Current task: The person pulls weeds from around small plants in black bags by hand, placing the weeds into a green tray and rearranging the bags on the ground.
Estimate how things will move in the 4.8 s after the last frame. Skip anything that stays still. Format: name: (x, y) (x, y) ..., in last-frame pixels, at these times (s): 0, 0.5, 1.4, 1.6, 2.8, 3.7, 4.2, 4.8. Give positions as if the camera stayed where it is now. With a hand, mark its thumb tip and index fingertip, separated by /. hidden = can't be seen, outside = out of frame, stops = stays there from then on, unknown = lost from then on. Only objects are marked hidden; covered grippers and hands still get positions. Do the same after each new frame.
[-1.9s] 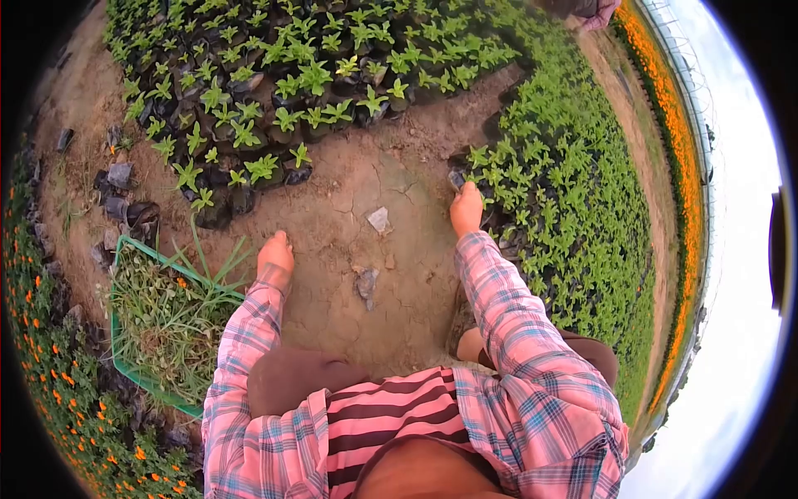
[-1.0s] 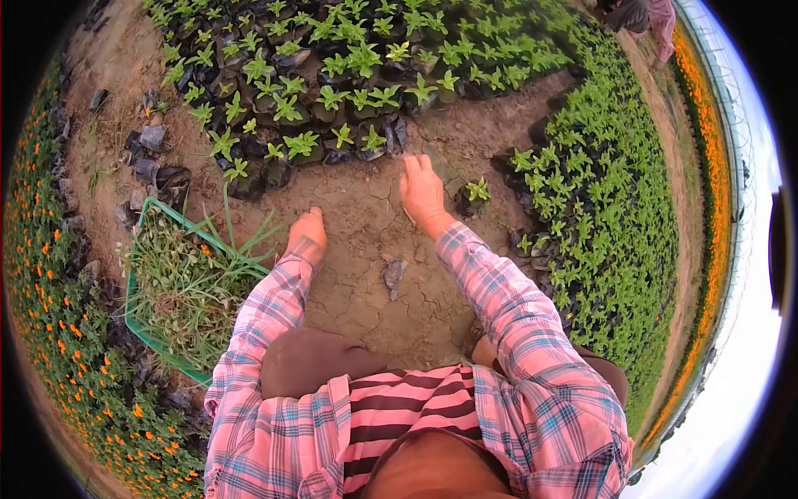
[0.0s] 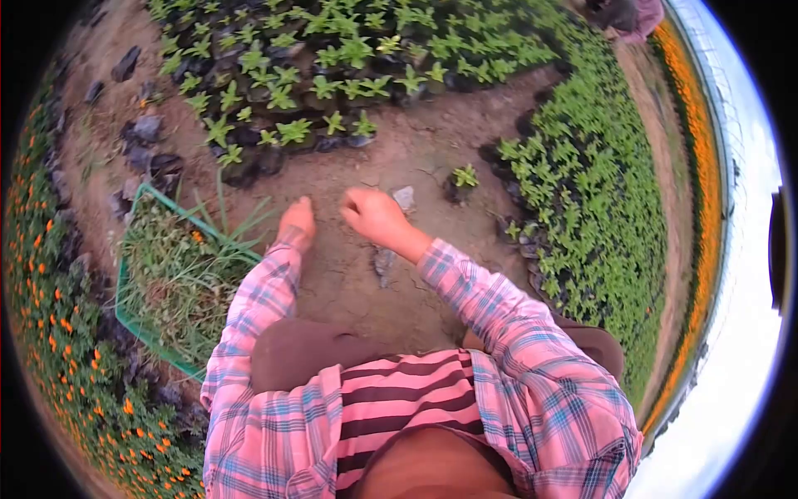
seedling in black bag: (461, 181) (456, 161) (407, 119) stops
seedling in black bag: hidden (500, 150) (500, 150) (494, 128) (467, 111) stops
seedling in black bag: hidden hidden hidden hidden (528, 147) (500, 95) (503, 103) (503, 103)
seedling in black bag: hidden hidden hidden hidden hidden hidden (596, 132) (540, 116)
left hand: (308, 212)/(307, 207) (306, 213)/(306, 206) (309, 212)/(304, 206) (309, 212)/(305, 206) (345, 217)/(327, 204) (369, 216)/(338, 192) stops
right hand: (347, 213)/(354, 205) (432, 170)/(451, 160) (498, 163)/(505, 154) (491, 144)/(496, 141) (536, 158)/(535, 156) (510, 113)/(510, 112) (656, 136)/(666, 135) (535, 127)/(541, 124)

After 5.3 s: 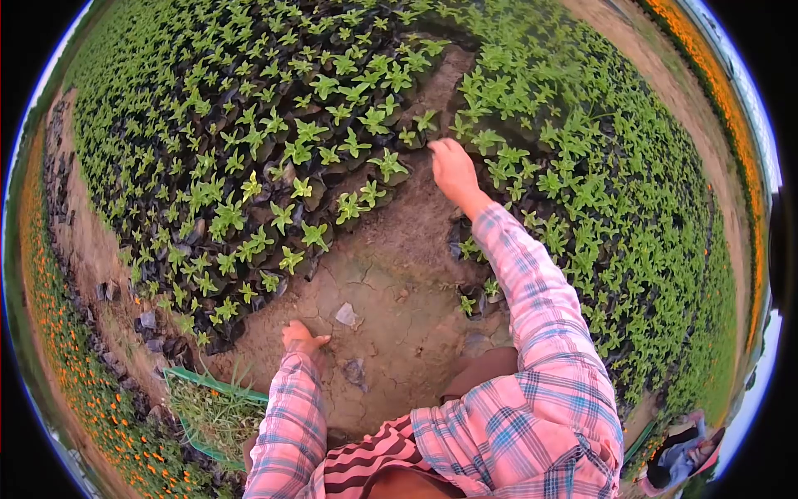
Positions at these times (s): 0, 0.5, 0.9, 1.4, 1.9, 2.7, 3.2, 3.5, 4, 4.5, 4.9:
seedling in black bag: hidden (471, 129) (427, 188) (330, 314) (307, 343) (260, 348) (239, 350) (242, 351) (239, 359) stops
thin green weed: hidden hidden (442, 151) (349, 323) (359, 240) (249, 408) hidden hidden hidden hidden hidden
seedling in black bag: hidden hidden hidden hidden hidden hidden hidden hidden (468, 304) (453, 324) (481, 316)
left hand: (328, 340)/(293, 325) (328, 340)/(294, 326) (331, 331)/(304, 325) (312, 290)/(333, 279) (288, 330)/(303, 326) (309, 308)/(306, 309) (235, 351)/(242, 354) (262, 350)/(254, 355) (261, 358)/(268, 357) (288, 337)/(301, 342) (291, 335)/(303, 342)
right hand: (436, 155)/(433, 149) (464, 144)/(466, 142) (436, 192)/(443, 187) (352, 323)/(354, 321) (359, 236)/(362, 232) (257, 408)/(247, 401) (345, 324)/(345, 322) (423, 336)/(424, 331) (470, 328)/(474, 320) (474, 323)/(480, 310) (497, 311)/(500, 299)

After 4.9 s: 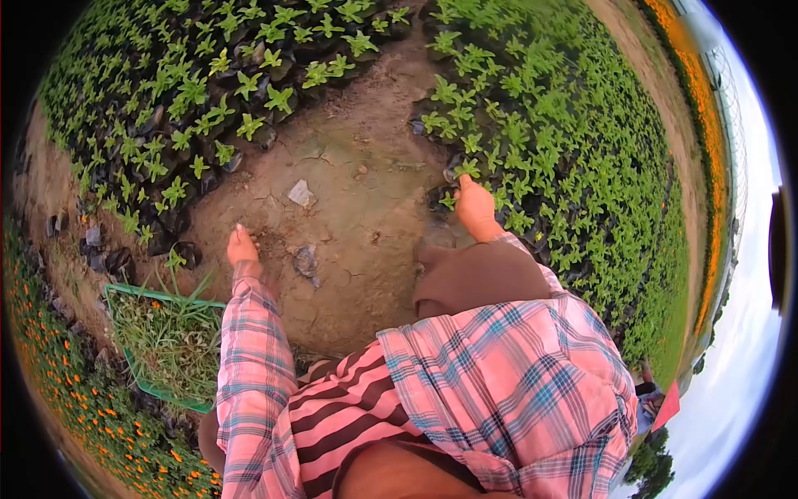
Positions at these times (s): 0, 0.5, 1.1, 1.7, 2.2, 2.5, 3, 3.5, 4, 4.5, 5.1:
seedling in black bag: (443, 200) (328, 177) (198, 236) (198, 236) (198, 236) (198, 236) (198, 236) (198, 236) hidden hidden hidden
seedling in black bag: (461, 171) (352, 142) (214, 208) (215, 207) (215, 207) (215, 207) (215, 207) (215, 207) (215, 207) (215, 207) hidden
seedling in black bag: (425, 124) (425, 124) (425, 124) (422, 121) (363, 122) (252, 178) (268, 212) (266, 209) (253, 204) (241, 192) (237, 195)
seedling in black bag: hidden hidden hidden hidden hidden (428, 93) (430, 96) (382, 99) (320, 124) (317, 134) (317, 134)
seedling in black bag: hidden hidden hidden hidden hidden hidden hidden hidden hidden (461, 95) (358, 106)
left hand: (240, 224)/(251, 233) (267, 235)/(236, 247) (262, 229)/(242, 235) (269, 236)/(235, 244) (270, 237)/(236, 246) (272, 238)/(236, 245) (271, 239)/(236, 246) (273, 222)/(244, 191) (246, 208)/(253, 203) (242, 202)/(253, 210) (285, 227)/(247, 235)
right hand: (460, 195)/(462, 183) (347, 166)/(357, 156) (229, 224)/(235, 214) (432, 148)/(432, 125) (367, 140)/(373, 137) (275, 186)/(269, 181) (430, 121)/(441, 103) (384, 121)/(390, 117) (340, 146)/(332, 138) (444, 103)/(454, 101) (399, 90)/(401, 80)

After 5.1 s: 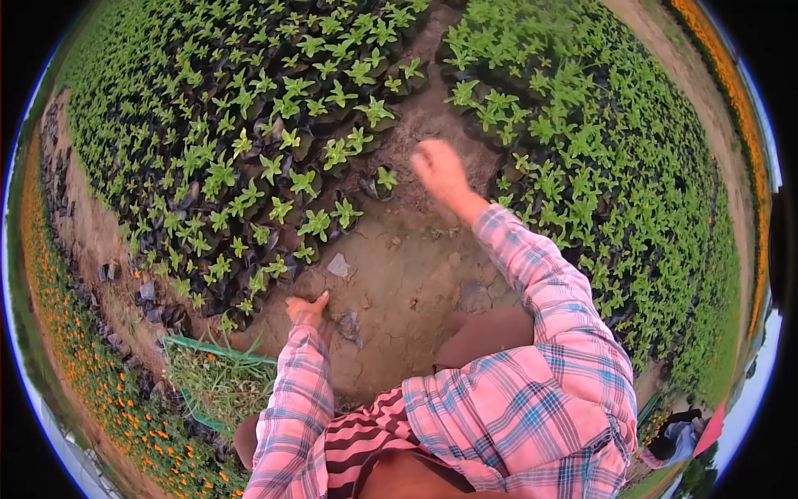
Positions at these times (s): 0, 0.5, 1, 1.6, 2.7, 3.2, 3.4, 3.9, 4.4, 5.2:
seedling in black bag: (463, 97) (455, 98) (413, 135) stops
seedling in black bag: hidden hidden (458, 59) (447, 85) (430, 115) stops
seedling in black bag: hidden hidden hidden hidden hidden (459, 37) (461, 46) (458, 67) stops
seedling in black bag: hidden hidden hidden hidden hidden hidden hidden (466, 27) (447, 8) (454, 22)
right hand: (419, 162)/(421, 151) (457, 119)/(460, 115) (436, 116)/(435, 109) (453, 110)/(458, 110) (438, 51)/(431, 47) (465, 49)/(466, 44) (476, 62)/(469, 53) (469, 31)/(473, 26) (446, 22)/(451, 20) (489, 31)/(490, 30)

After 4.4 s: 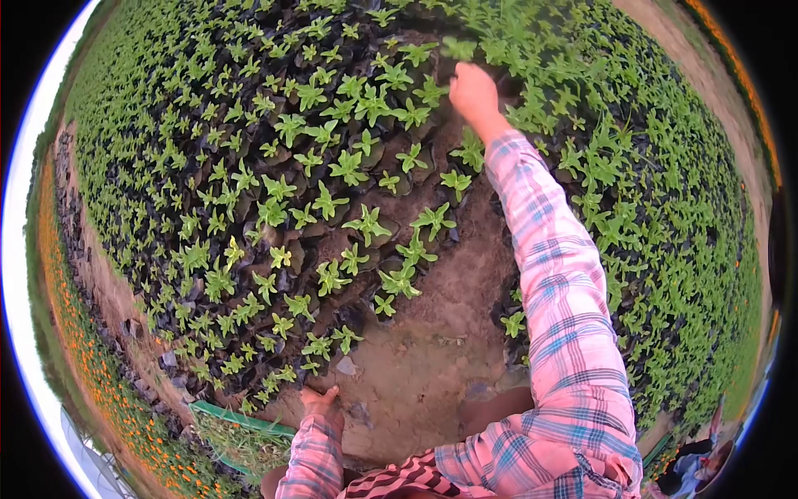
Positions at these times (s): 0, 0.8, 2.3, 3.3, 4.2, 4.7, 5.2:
green tray of weeds: (243, 442) (243, 442) (243, 442) (243, 442) (243, 442) (251, 455) (314, 479)
seedling in black bag: (454, 57) (464, 73) hidden hidden hidden hidden hidden
seedling in black bag: hidden (504, 72) (516, 152) hidden hidden hidden hidden
seedling in black bag: hidden hidden hidden hidden (338, 416) (302, 438) (274, 420)
left hand: (336, 388)/(302, 383) (336, 390)/(301, 383) (334, 387)/(304, 380) (337, 383)/(307, 378) (329, 405)/(311, 396) (305, 459)/(294, 460) outside
right hand: (454, 80)/(459, 75) (508, 85)/(509, 82) (516, 195)/(525, 189) (411, 365)/(408, 357) (376, 414)/(367, 410) (326, 435)/(319, 432) (294, 421)/(289, 420)

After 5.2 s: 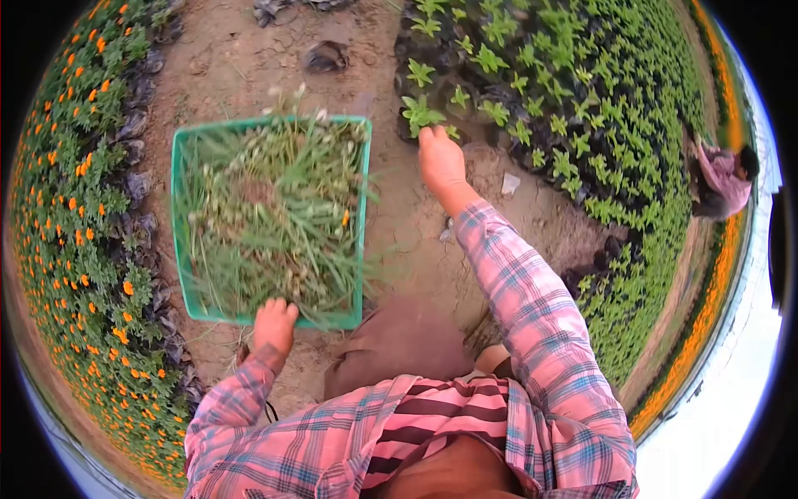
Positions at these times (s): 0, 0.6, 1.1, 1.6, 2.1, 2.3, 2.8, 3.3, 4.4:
green tray of weeds: (272, 220) (329, 239) stops
seedling in black bag: hidden (586, 286) (582, 283) (550, 216) (515, 179) stops
seedling in black bag: hidden hidden hidden hidden hidden (589, 280) (582, 267) (555, 206) (556, 210)
left hand: (289, 321)/(290, 312) (488, 219)/(496, 194) (436, 248)/(428, 233) (442, 264)/(434, 221) (436, 252)/(431, 219) (441, 249)/(430, 220) (443, 255)/(437, 222) (437, 255)/(430, 216) (508, 264)/(504, 248)
right hand: (427, 148)/(427, 140) (522, 255)/(525, 251) (568, 289)/(577, 290) (545, 232)/(551, 231) (553, 249)/(563, 241) (579, 291)/(592, 287) (575, 275)/(579, 276) (554, 241)/(555, 236) (591, 292)/(589, 292)

